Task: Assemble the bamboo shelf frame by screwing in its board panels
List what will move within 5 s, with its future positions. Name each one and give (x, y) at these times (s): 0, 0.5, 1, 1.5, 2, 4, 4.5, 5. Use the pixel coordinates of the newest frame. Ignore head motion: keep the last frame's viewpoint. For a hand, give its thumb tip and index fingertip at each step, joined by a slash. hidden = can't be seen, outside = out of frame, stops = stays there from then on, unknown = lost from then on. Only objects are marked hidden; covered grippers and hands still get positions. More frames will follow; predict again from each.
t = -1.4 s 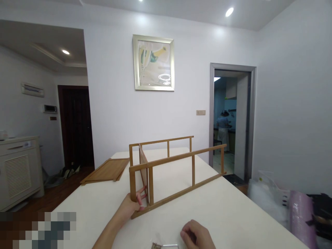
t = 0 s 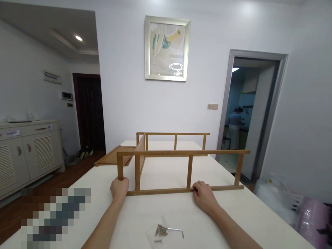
bamboo shelf frame: (169, 165) (170, 164) (171, 163) (171, 164) (174, 162) (173, 159) stops
bamboo board panel: (112, 158) (112, 158) (112, 158) (112, 158) (112, 158) hidden (120, 152) (123, 139)

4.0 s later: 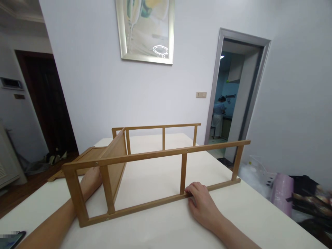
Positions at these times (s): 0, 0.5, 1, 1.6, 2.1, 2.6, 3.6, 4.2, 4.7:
bamboo shelf frame: (153, 167) (153, 167) (153, 167) (153, 167) (153, 167) (153, 167) (153, 167) (153, 167) (148, 154)
bamboo board panel: hidden (80, 160) (80, 140) (79, 109) (122, 90) (143, 119) (204, 203) (194, 196) (194, 194)
right hand: (196, 200)/(186, 195) (196, 200)/(187, 196) (197, 200)/(187, 196) (198, 201)/(188, 196) (200, 200)/(189, 192) (223, 162)/(222, 155) (234, 187)/(231, 188) (232, 190)/(227, 187) (231, 190)/(228, 188)

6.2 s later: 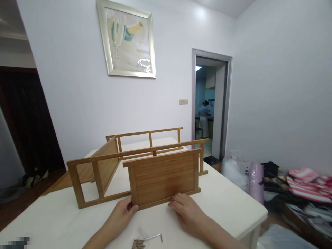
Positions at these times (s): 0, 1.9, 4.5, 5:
bamboo shelf frame: (132, 155) (132, 155) (132, 155) (151, 151)
bamboo board panel: (164, 179) (182, 164) hidden hidden
left hand: (137, 205)/(140, 203) (152, 190)/(153, 188) (168, 174)/(169, 174) (196, 175)/(192, 180)
right hand: (178, 206)/(171, 209) (211, 164)/(209, 162) unknown

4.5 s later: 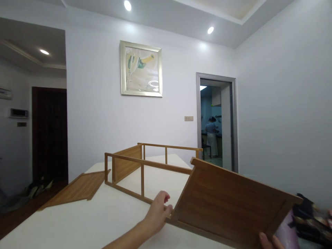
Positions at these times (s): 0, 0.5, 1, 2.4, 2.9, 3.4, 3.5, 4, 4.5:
bamboo shelf frame: (150, 169) (149, 171) (142, 170) hidden hidden (144, 184) (144, 184) (144, 181) (142, 181)
bamboo board panel: hidden hidden hidden (145, 189) (145, 187) (143, 185) (144, 184) (144, 182) (142, 181)
left hand: (167, 200)/(168, 199) (198, 205)/(194, 211) (162, 209)/(154, 220) unknown

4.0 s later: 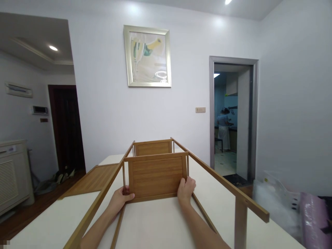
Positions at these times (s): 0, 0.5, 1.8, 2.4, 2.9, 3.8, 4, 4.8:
right hand: (184, 178)/(182, 179) (182, 177)/(183, 173) (182, 176)/(188, 172) (183, 178)/(187, 172) (190, 184)/(192, 172) outside (241, 219)/(239, 215) (185, 191)/(185, 185)

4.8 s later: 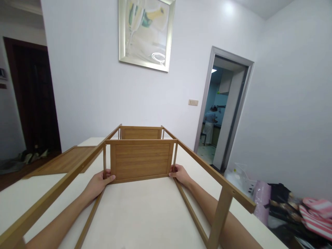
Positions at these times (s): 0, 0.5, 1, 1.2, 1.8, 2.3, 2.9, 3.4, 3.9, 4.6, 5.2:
bamboo board panel: (141, 161) (142, 161) (140, 159) (141, 159) (141, 162) (140, 161) (143, 161) (141, 162) (142, 160) (147, 163) (141, 185)
left hand: (117, 174)/(113, 174) (116, 174)/(112, 173) (115, 173)/(111, 171) (115, 173)/(111, 171) (116, 175)/(110, 173) (116, 175)/(111, 174) (119, 176)/(113, 173) (118, 176)/(114, 174) (118, 175)/(111, 170) (109, 166)/(112, 169) (102, 173)/(100, 166)
right hand: (170, 175)/(170, 170) (170, 172)/(170, 165) (169, 169)/(170, 161) (169, 170)/(170, 161) (168, 172)/(172, 169) (166, 173)/(169, 168) (167, 166)/(172, 164) (169, 165)/(171, 160) (169, 164)/(169, 166) (170, 160)/(166, 161) (166, 163)/(164, 167)

